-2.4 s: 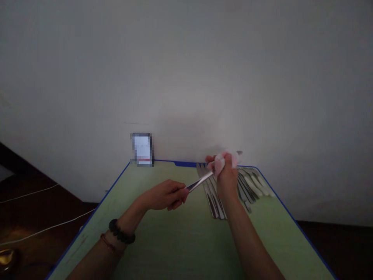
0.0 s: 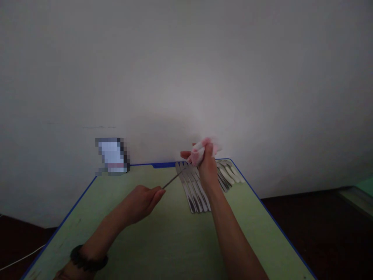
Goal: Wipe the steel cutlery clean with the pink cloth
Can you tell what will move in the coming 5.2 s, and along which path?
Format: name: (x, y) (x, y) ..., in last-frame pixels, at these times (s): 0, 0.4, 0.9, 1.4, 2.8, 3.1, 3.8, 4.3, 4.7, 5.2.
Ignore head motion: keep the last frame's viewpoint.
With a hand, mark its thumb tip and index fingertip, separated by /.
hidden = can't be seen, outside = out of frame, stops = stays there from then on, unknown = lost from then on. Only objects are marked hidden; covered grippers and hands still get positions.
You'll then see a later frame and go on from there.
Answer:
steel table knife: (186, 168) (189, 171) (177, 172) (186, 172) (107, 189) (107, 190) (103, 192) (106, 195) (108, 205) (147, 201)
pink and white striped cloth: (202, 152) (206, 154) (183, 158) (199, 155) (138, 197) (143, 199) (156, 203) (152, 202) (147, 205) (155, 210)
left hand: (162, 190)/(155, 202) (164, 192)/(159, 198) (165, 190)/(161, 193) (163, 196)/(163, 197) (77, 150)/(77, 170) (75, 159)/(63, 184) (44, 160)/(30, 184) (56, 160)/(41, 180) (85, 162)/(67, 177) (127, 167)/(123, 173)
right hand: (212, 142)/(191, 149) (210, 142)/(201, 149) (180, 154)/(170, 166) (201, 144)/(195, 150) (136, 203)/(137, 202) unknown

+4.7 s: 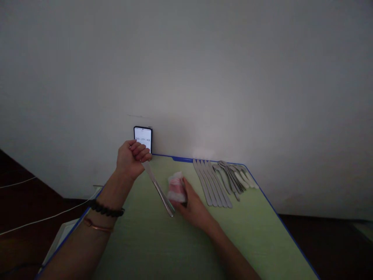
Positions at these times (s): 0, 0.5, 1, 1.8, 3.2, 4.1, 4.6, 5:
steel table knife: (153, 180) (184, 185) (213, 180) (198, 184) (202, 179) (199, 178) stops
pink and white striped cloth: (177, 188) (186, 169) stops
left hand: (140, 143)/(129, 151) (167, 153)/(165, 157) (208, 182)/(205, 181) (195, 174)/(194, 180) (203, 183)/(199, 169) (207, 185)/(208, 173) (207, 184)/(206, 172) (202, 176)/(204, 168)
right hand: (174, 203)/(181, 176) (197, 211)/(191, 200) (216, 196)/(211, 204) (213, 197)/(212, 188) (213, 196)/(207, 185) (213, 194)/(211, 183) (213, 194)/(210, 182) (215, 191)/(211, 180)

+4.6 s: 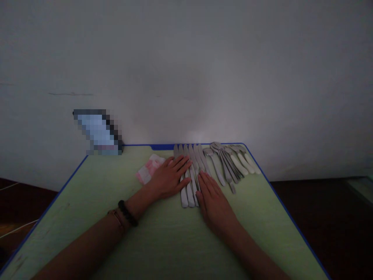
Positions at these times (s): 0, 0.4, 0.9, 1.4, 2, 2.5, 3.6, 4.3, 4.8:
pink and white striped cloth: (150, 170) (150, 170) (147, 189) (141, 194) (136, 208) (130, 212) (129, 192) stops
black smartphone: (99, 132) (99, 132) (99, 132) (99, 132) (99, 132) (99, 132) (99, 132) (99, 133) (117, 174)
left hand: (191, 179)/(192, 162) (181, 172)/(185, 160) (137, 196)/(145, 183) (131, 193)/(135, 183) (125, 229)/(123, 199) (125, 188)/(128, 177) (101, 152)/(85, 141) (118, 144)/(83, 130) (130, 195)/(94, 164)
right hand: (198, 192)/(195, 175) (200, 189)/(196, 174) (170, 211)/(165, 195) (143, 216)/(143, 200) (143, 215)/(145, 210) (161, 201)/(153, 179) (136, 203)/(132, 203) (136, 200)/(133, 195) (136, 218)/(129, 199)

